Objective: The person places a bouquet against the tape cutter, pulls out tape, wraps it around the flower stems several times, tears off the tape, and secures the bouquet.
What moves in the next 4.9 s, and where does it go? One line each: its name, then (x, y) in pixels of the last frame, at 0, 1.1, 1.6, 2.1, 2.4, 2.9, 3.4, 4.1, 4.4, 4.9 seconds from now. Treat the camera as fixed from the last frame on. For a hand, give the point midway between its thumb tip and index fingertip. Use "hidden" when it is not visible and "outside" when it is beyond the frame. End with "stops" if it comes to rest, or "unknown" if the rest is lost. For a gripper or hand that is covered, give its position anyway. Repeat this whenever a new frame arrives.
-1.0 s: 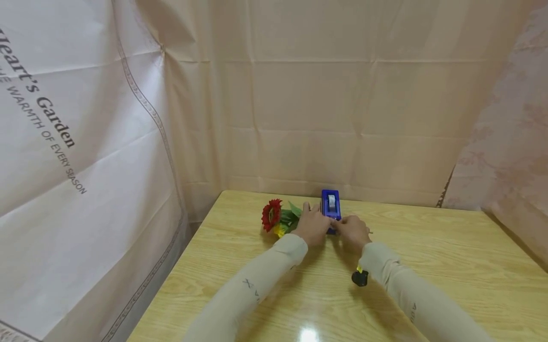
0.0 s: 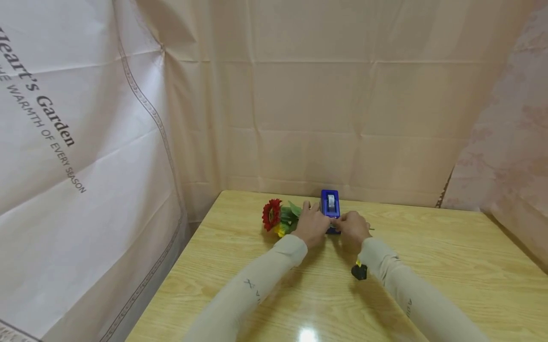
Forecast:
bouquet of red, yellow and peach flowers: (289, 219) (292, 220) (290, 222) (290, 222) (292, 220) (291, 222) (290, 223) (296, 217) (298, 216) (302, 209)
left hand: (325, 228) (326, 230) (326, 236) stops
right hand: (335, 225) (336, 231) (336, 236) (337, 238) (335, 238) (335, 238) (333, 239) (332, 243) (331, 246) (327, 244)

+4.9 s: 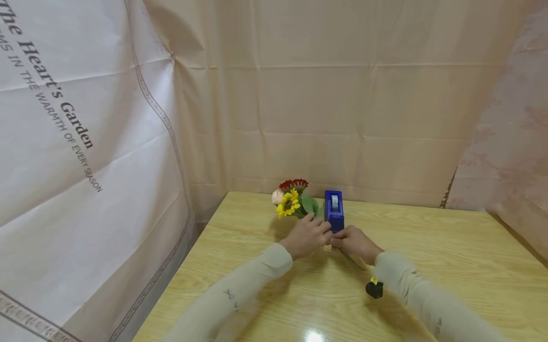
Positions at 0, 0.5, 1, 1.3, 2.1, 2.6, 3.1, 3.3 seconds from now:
bouquet of red, yellow and peach flowers: (306, 209) (314, 209) (319, 207) (323, 206) (330, 204) (339, 203) (349, 203) (354, 203)
left hand: (329, 235) (325, 235) (319, 234) (317, 235) (318, 234) (323, 234) (327, 233) (329, 230)
right hand: (330, 243) (329, 238) (333, 237) (335, 236) (342, 234) (350, 234) (359, 236) (364, 236)

